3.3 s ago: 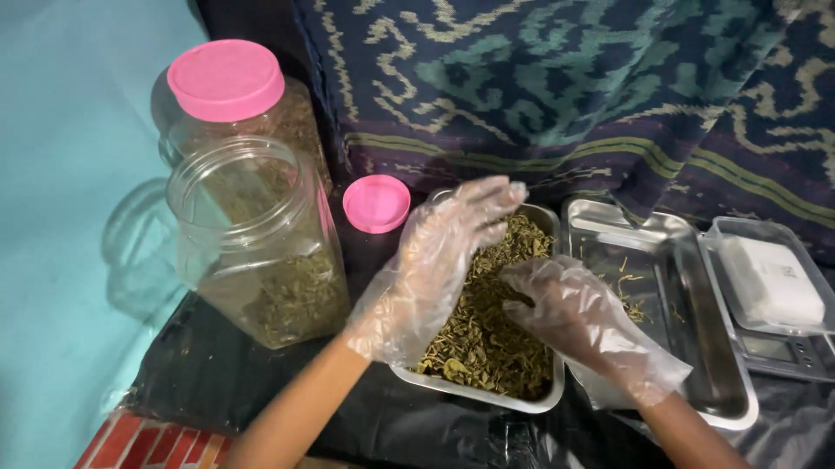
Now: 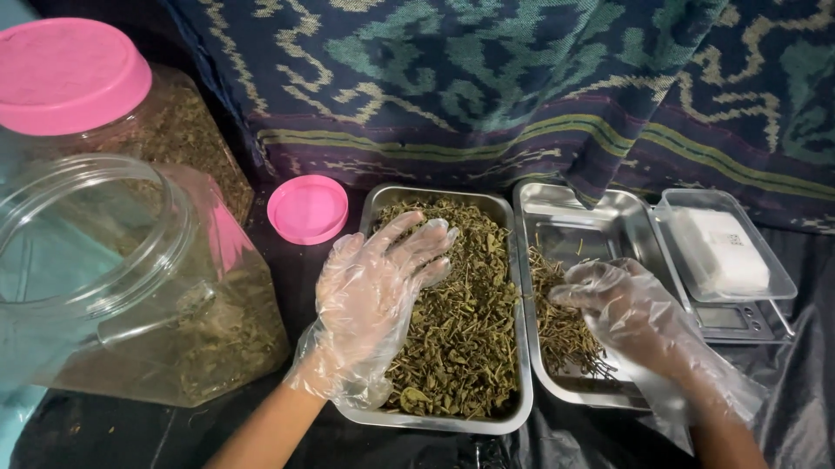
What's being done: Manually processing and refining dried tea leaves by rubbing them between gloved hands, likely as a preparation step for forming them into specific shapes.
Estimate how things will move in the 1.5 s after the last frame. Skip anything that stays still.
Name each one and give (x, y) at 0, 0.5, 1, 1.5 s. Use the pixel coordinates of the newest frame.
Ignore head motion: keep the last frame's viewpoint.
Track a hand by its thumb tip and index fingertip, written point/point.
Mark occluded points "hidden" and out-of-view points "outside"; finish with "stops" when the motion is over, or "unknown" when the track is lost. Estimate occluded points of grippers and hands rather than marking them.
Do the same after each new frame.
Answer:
right hand: (615, 264)/(591, 264) (636, 258)/(611, 264) (635, 258)/(592, 268) (613, 268)/(582, 257)

